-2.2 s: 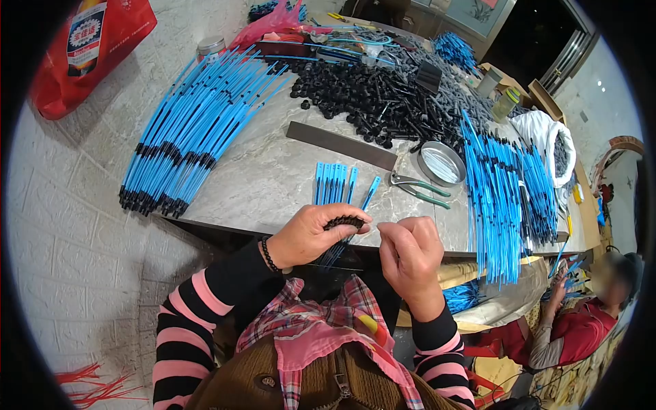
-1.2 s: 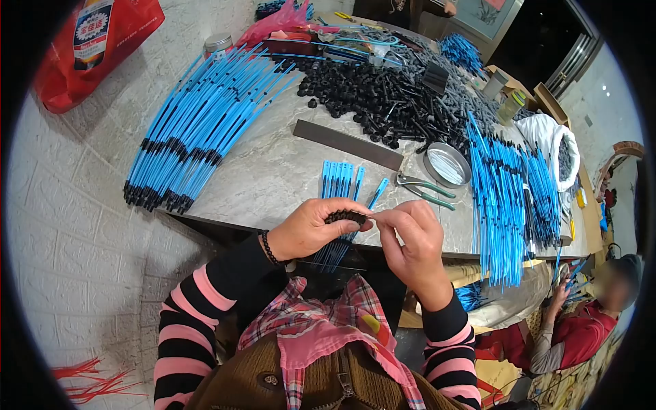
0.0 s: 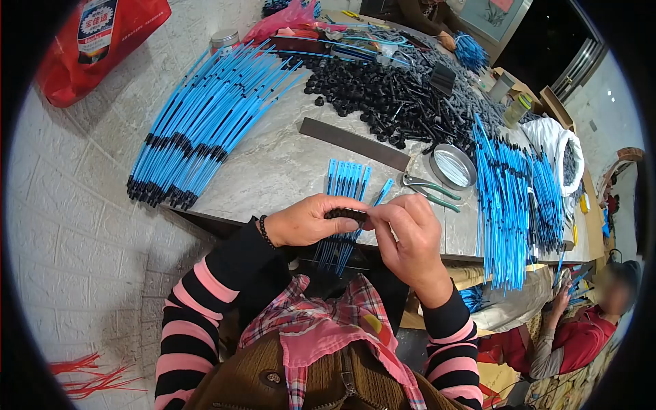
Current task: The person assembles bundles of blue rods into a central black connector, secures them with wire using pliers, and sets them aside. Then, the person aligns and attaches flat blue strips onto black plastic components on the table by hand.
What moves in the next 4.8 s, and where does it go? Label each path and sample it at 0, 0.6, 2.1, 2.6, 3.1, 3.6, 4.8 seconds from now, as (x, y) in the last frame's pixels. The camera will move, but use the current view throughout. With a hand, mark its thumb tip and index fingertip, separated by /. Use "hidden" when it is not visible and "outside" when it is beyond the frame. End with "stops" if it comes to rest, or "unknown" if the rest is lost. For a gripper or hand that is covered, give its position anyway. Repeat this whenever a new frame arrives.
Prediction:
thin metal wire: (369, 213) (360, 210) (358, 204) (358, 207) (352, 210) (348, 209) (347, 206)
left hand: (355, 229)/(372, 212) (348, 229)/(367, 216) (348, 225)/(366, 216) (349, 227)/(366, 218) (348, 232)/(363, 225) stops
right hand: (380, 218)/(377, 212) (374, 222)/(365, 208) (368, 210)/(366, 202) (368, 211)/(369, 205) (363, 213)/(364, 208) (359, 211)/(360, 206) (356, 211)/(360, 207)

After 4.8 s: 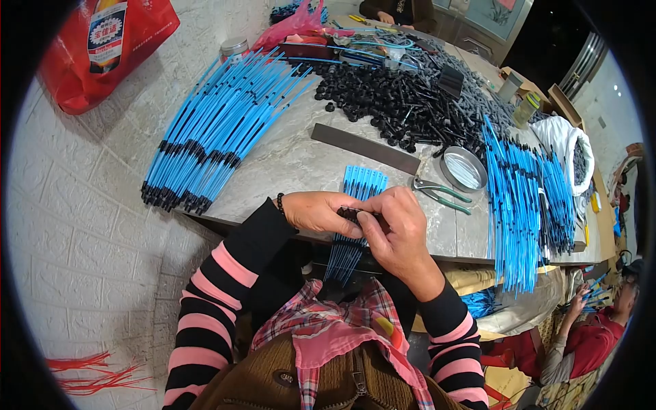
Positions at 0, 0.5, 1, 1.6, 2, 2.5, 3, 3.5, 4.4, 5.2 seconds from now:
small bundle of blue ribs with black tips: (354, 217) (354, 217) (355, 217) (356, 217) (357, 215) (355, 219) (365, 226) (366, 212) (360, 207) (360, 205)
thin metal wire: (358, 210) (357, 210) (355, 211) (356, 210) (358, 208) (353, 208) (367, 232) (381, 263) (377, 249) (376, 240)
right hand: (366, 215)/(370, 210) (368, 216)/(372, 212) (366, 217)/(368, 211) (367, 217)/(368, 211) (370, 216)/(370, 211) (367, 210)/(367, 195) (345, 201)/(346, 189) (356, 174)/(358, 163) (364, 163)/(366, 131) (434, 143)/(440, 133)

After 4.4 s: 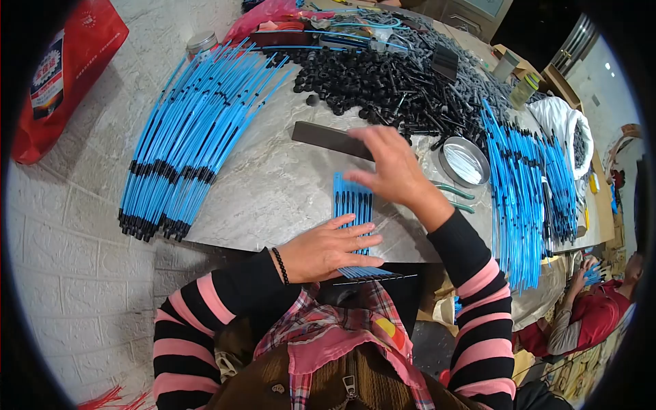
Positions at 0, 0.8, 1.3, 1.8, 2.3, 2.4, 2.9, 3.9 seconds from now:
thin metal wire: hidden hidden hidden (465, 152) (393, 152) (363, 158) (352, 165) (440, 150)
left hand: (338, 264)/(384, 262) (339, 266)/(384, 261) (342, 268)/(383, 262) (349, 269)/(384, 260) stops
right hand: (354, 169)/(355, 132) (434, 138)/(440, 127) (463, 158)/(467, 157) (470, 146)/(476, 148) (394, 161)/(407, 155) (363, 179)/(380, 168) (351, 185)/(367, 171) (441, 157)/(444, 156)

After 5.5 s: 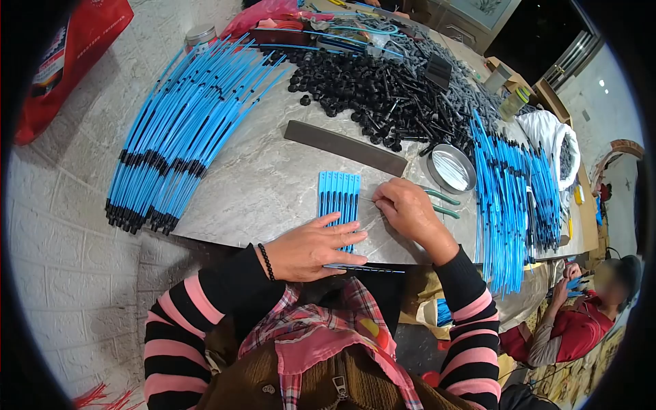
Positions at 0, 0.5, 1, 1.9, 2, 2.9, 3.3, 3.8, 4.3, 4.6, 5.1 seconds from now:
thin metal wire: (370, 200) (369, 199) (368, 199) (368, 197) (368, 198) (355, 194) (354, 193) (363, 193) (361, 194) (360, 194) (354, 193)

